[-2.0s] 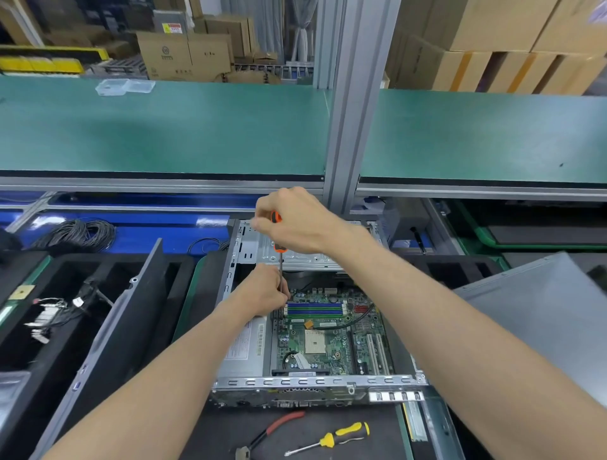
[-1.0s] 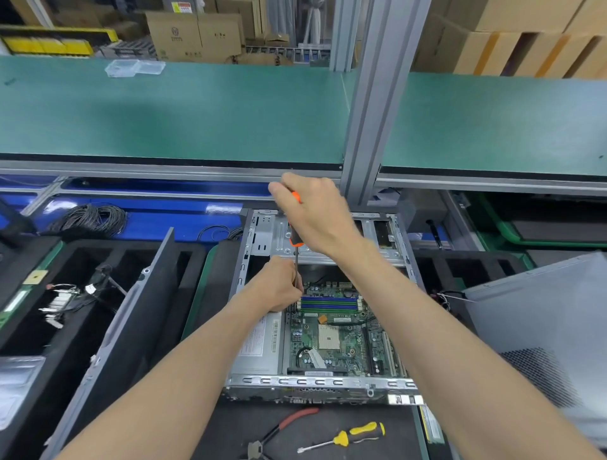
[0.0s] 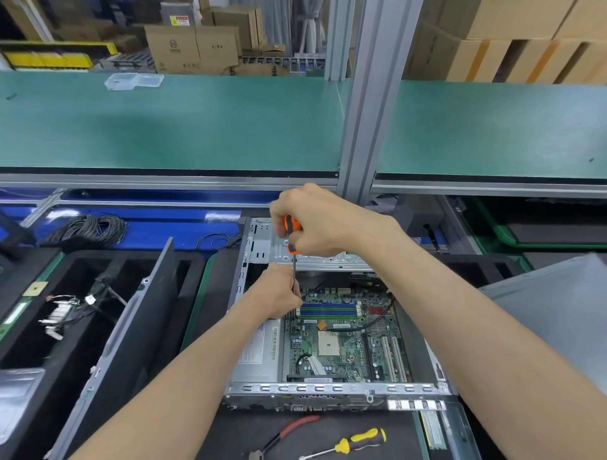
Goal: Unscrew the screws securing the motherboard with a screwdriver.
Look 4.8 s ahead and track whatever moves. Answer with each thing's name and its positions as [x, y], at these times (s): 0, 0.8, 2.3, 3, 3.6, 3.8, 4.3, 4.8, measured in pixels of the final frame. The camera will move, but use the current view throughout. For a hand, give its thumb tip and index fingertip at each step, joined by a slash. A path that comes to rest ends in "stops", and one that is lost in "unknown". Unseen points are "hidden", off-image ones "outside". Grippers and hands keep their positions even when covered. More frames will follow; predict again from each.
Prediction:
left hand: [292, 299]/[295, 303] [297, 300]/[295, 303] [295, 303]/[297, 305] [294, 303]/[298, 305] [295, 302]/[297, 304] [291, 303]/[295, 305] [292, 303]/[296, 304] [284, 290]/[288, 297]
right hand: [298, 231]/[285, 234] [280, 219]/[291, 215] [284, 221]/[295, 217] [302, 239]/[287, 236] [284, 218]/[305, 213] [303, 233]/[289, 234] [304, 239]/[287, 236] [303, 238]/[294, 231]

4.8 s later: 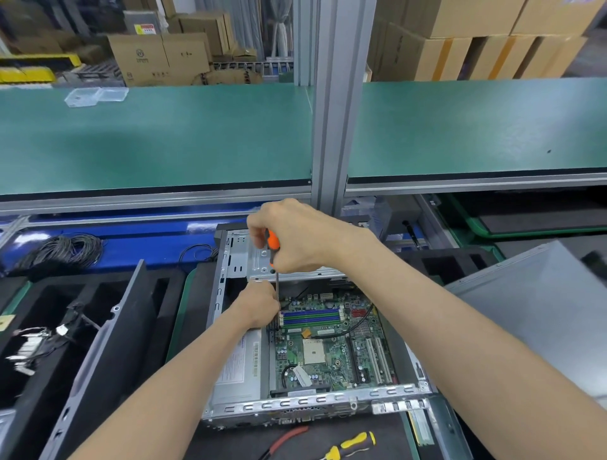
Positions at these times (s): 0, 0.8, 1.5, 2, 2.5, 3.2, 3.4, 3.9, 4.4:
orange and black screwdriver: [275, 266] [279, 265] [287, 262] [290, 263] [290, 267] [293, 263] [294, 264] [295, 266] [293, 269]
left hand: [265, 302]/[270, 308] [281, 318]/[277, 315] [275, 313]/[273, 329] [277, 333]/[269, 325] [274, 334]/[272, 325] [270, 330]/[272, 325] [270, 331]/[273, 326] [271, 327]/[269, 323] [269, 326]/[268, 329]
right hand: [274, 253]/[265, 247] [283, 248]/[273, 249] [264, 235]/[287, 229] [282, 238]/[286, 237] [300, 254]/[284, 248] [306, 250]/[290, 249] [282, 247]/[291, 236] [281, 240]/[299, 238] [298, 253]/[289, 253]

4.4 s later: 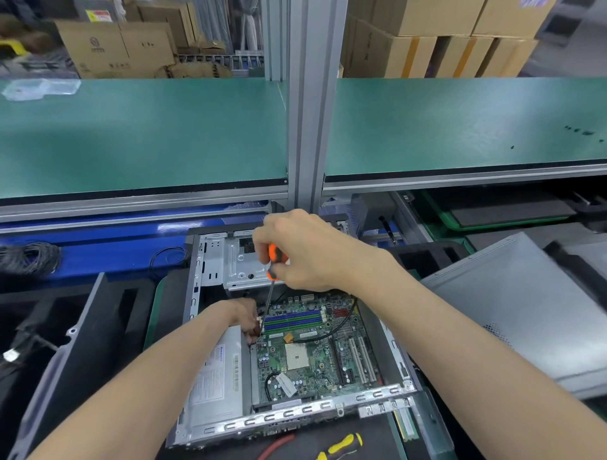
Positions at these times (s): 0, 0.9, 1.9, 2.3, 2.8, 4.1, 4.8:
orange and black screwdriver: [272, 277] [299, 270] [352, 268] [351, 269] [370, 263] [366, 268] [363, 269]
left hand: [249, 333]/[248, 336] [256, 322]/[256, 321] [288, 322]/[296, 319] [311, 331]/[306, 326] [306, 321]/[309, 322] [342, 309]/[343, 305] [339, 308]/[342, 304]
right hand: [277, 260]/[268, 260] [293, 243]/[299, 243] [349, 241]/[355, 240] [348, 243]/[354, 243] [369, 236]/[374, 235] [363, 244]/[370, 240] [357, 243]/[366, 238]

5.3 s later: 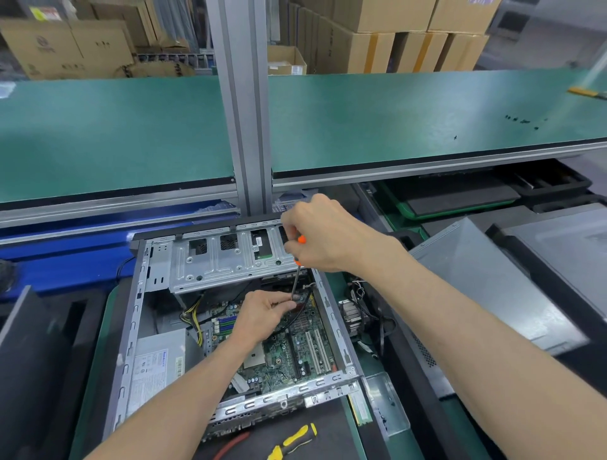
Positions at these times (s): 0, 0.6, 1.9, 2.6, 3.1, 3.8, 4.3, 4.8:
left hand: [295, 302]/[299, 298] [287, 305]/[288, 306] [294, 304]/[286, 306] [282, 318]/[278, 307] [283, 318]/[280, 303] [286, 316]/[280, 306] stops
right hand: [290, 237]/[300, 241] [272, 207]/[282, 239] [270, 229]/[293, 228] [295, 249]/[278, 247] [298, 252]/[282, 249] [280, 226]/[296, 226] [287, 232]/[297, 232] [294, 240]/[290, 241]

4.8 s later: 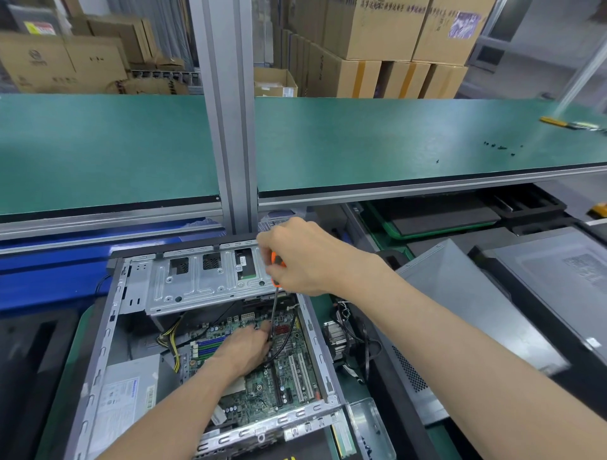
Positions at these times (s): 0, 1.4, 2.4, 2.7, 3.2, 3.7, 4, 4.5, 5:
orange and black screwdriver: [277, 285] [274, 284] [276, 285] [284, 282] [295, 275] [285, 272] [287, 256] [290, 277] [295, 277]
left hand: [268, 339]/[262, 331] [268, 339]/[259, 334] [269, 338]/[262, 330] [269, 337]/[262, 327] [270, 325]/[267, 332] [273, 318]/[258, 333] [266, 333]/[264, 333] [281, 339]/[293, 321] [289, 338]/[296, 325]
right hand: [276, 263]/[271, 264] [261, 253]/[268, 253] [282, 265]/[272, 269] [269, 258]/[280, 250] [296, 249]/[295, 241] [287, 245]/[287, 237] [287, 228]/[289, 222] [294, 251]/[295, 243] [296, 251]/[298, 243]

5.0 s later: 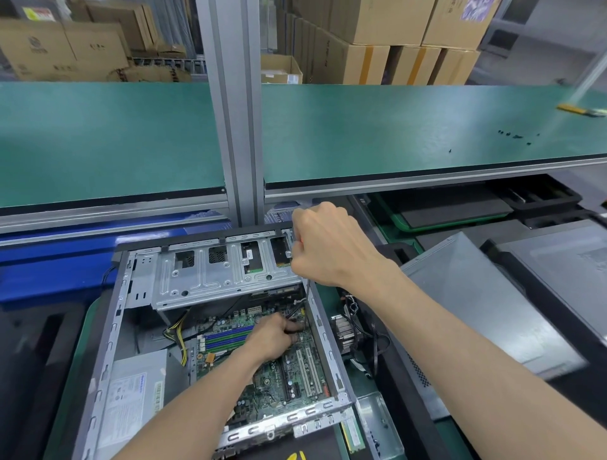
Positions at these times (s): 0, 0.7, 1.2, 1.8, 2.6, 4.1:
right hand: [306, 246]/[308, 238] [303, 244]/[308, 238] [312, 254]/[301, 259] [307, 263]/[293, 261] [298, 250]/[293, 250] [295, 268]/[290, 256]

